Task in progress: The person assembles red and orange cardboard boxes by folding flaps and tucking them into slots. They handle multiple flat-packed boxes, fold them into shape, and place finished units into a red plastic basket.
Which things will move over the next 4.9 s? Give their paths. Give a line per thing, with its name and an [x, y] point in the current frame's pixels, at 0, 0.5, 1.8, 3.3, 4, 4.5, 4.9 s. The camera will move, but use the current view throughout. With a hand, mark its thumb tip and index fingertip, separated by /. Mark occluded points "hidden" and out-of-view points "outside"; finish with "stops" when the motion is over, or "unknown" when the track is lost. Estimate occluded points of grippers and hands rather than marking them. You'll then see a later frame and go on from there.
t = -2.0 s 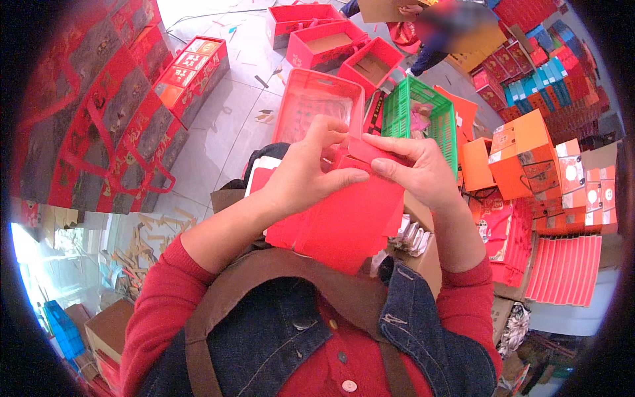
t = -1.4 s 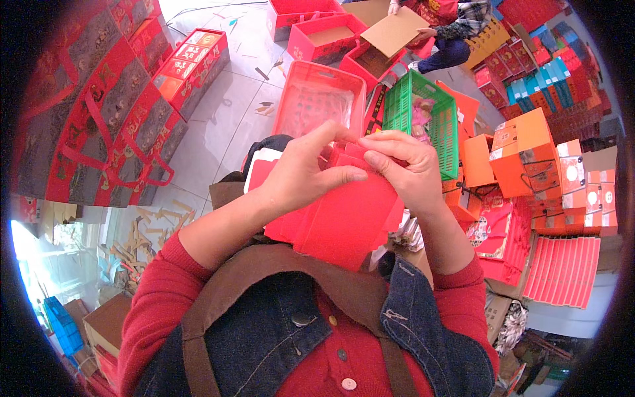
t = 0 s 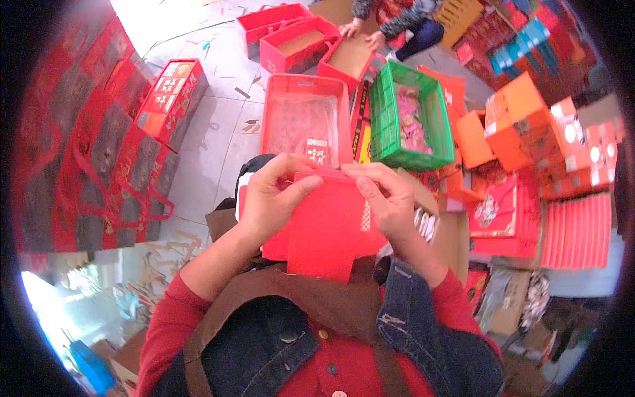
small red cardboard box: [324, 224] [265, 191] [290, 204] [317, 227] [322, 225] [327, 227] [327, 232]
wrapped mooncake packet: hidden [406, 206] [355, 231] hidden hidden hidden hidden
left hand: [316, 184]/[309, 172] [241, 131]/[248, 130] [239, 172]/[245, 166] [308, 197]/[317, 176] [313, 184]/[309, 169] [327, 208]/[318, 172] [328, 214]/[319, 178]
right hand: [357, 181]/[350, 174] [411, 193]/[409, 190] [365, 256]/[364, 247] [351, 204]/[351, 177] [360, 180]/[349, 171] [344, 203]/[336, 178] [335, 204]/[335, 181]

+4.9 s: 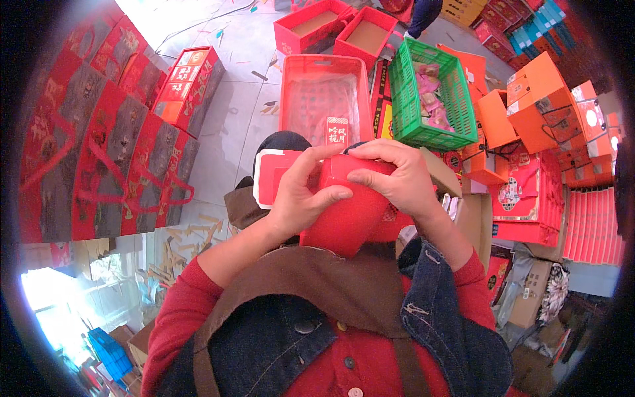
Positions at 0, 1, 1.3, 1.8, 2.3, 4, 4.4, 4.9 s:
small red cardboard box: [346, 205] [343, 206] [338, 205] [331, 205] [331, 210] [358, 127] [312, 79] [311, 141]
left hand: [348, 187]/[338, 150] [342, 189]/[327, 146] [330, 192]/[326, 169] [338, 191]/[319, 153] [340, 198]/[324, 158] [305, 116]/[310, 107] [304, 83]/[297, 84] [307, 118]/[301, 118]
right hand: [355, 176]/[355, 153] [354, 181]/[349, 152] [349, 181]/[345, 153] [340, 181]/[337, 166] [343, 176]/[339, 162] [347, 152]/[346, 121] [350, 153]/[359, 147] [363, 155]/[371, 149]

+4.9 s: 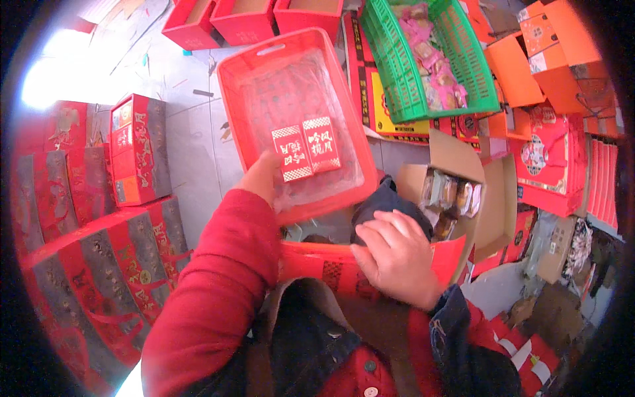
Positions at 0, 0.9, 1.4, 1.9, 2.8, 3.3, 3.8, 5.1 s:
small red cardboard box: [292, 153] [284, 196] stops
small red cardboard box: [342, 268] [343, 267] [304, 274] [340, 293] [338, 300] [331, 280] [342, 254] [362, 310]
left hand: [278, 126]/[271, 126] [320, 322]/[330, 288] [247, 386]/[244, 357] [292, 343]/[287, 316] [326, 374]/[325, 296] [306, 322]/[295, 264] [307, 277]/[321, 244] [359, 353]/[320, 309]
right hand: [355, 249]/[366, 232] [380, 314]/[370, 289] outside [405, 383]/[428, 386] [348, 369]/[419, 318] [377, 293]/[364, 265] [381, 244]/[363, 224] [373, 346]/[356, 324]

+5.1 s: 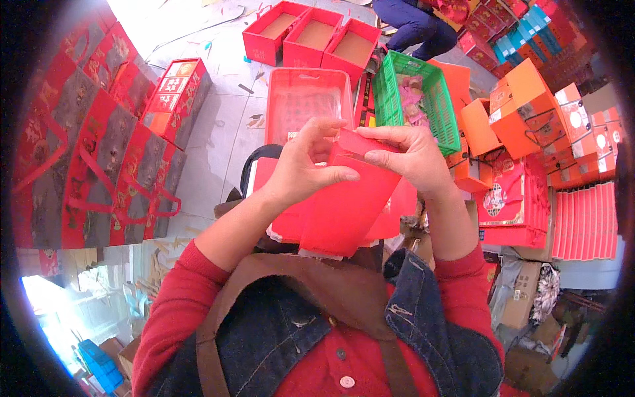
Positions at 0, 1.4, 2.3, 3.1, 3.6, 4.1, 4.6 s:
small red cardboard box: [349, 197] [343, 208] [335, 217] [329, 216] [333, 213] [329, 214] [323, 219]
left hand: [356, 176]/[340, 125] [343, 190]/[340, 156] [338, 195]/[333, 173] [336, 202]/[338, 175] [339, 196]/[334, 171] [340, 198]/[332, 166] [345, 209]/[331, 154]
right hand: [368, 158]/[359, 133] [389, 186]/[384, 166] [370, 200]/[371, 188] [362, 209]/[365, 192] [367, 194]/[366, 177] [363, 190]/[360, 175] [333, 193]/[324, 176]

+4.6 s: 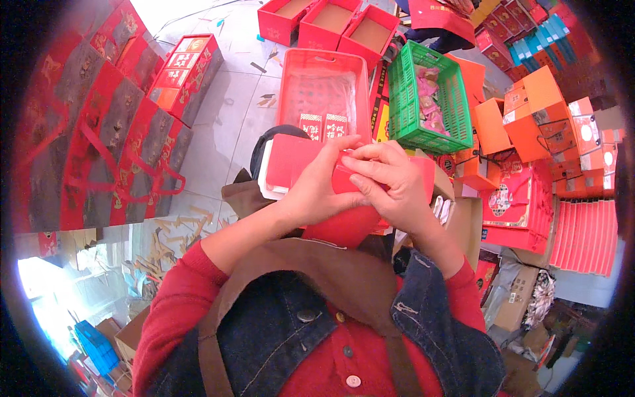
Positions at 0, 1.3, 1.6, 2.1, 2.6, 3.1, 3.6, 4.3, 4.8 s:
small red cardboard box: [343, 206] [342, 204] [344, 203] [343, 203] [342, 203] [349, 208] [291, 146] [331, 180] [325, 181]
wrapped mooncake packet: hidden hidden hidden hidden hidden hidden hidden [453, 202] [393, 211]
left hand: [365, 198]/[355, 139] [353, 190]/[354, 169] [351, 186]/[355, 168] [351, 182]/[356, 169] [351, 185]/[354, 171] [352, 187]/[353, 179] [276, 82]/[281, 73] [309, 125]/[302, 111] [291, 139]/[295, 138]
right hand: [356, 180]/[349, 162] [371, 195]/[372, 178] [371, 192]/[376, 169] [368, 198]/[373, 173] [368, 193]/[369, 176] [367, 189]/[367, 182] [452, 185]/[452, 183] [458, 206]/[454, 204] [409, 227]/[405, 202]

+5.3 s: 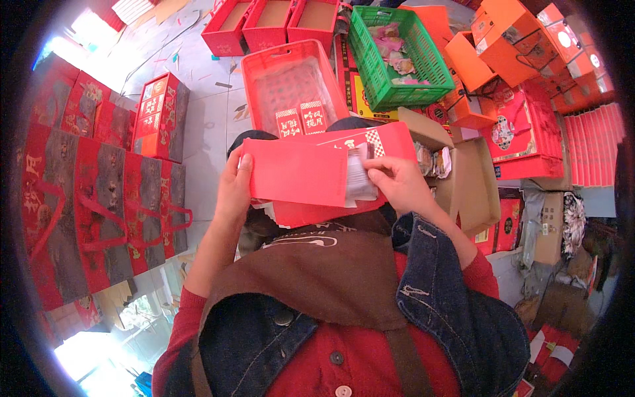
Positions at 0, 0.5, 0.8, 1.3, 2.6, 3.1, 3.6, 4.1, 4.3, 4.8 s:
small red cardboard box: [298, 174] [314, 146] [308, 162] [336, 173] [346, 176] [347, 174] [345, 176] stops
wrapped mooncake packet: [359, 175] [364, 108] [313, 156] [333, 165] hidden hidden hidden hidden hidden hidden
left hand: [246, 153]/[253, 144] [254, 163]/[253, 146] [316, 228]/[311, 184] [325, 213]/[323, 173] [327, 161]/[324, 132] [333, 159]/[329, 130] [333, 152]/[327, 122] [329, 160]/[330, 138] [332, 161]/[334, 137] [337, 162]/[331, 126]
right hand: [366, 178]/[361, 165] [326, 186]/[338, 138] [330, 193]/[344, 144] [326, 198]/[337, 168] [372, 130]/[378, 105] [358, 141]/[347, 122] [358, 145]/[348, 129] [372, 156]/[362, 134] [373, 159]/[365, 137] [369, 148]/[362, 136]

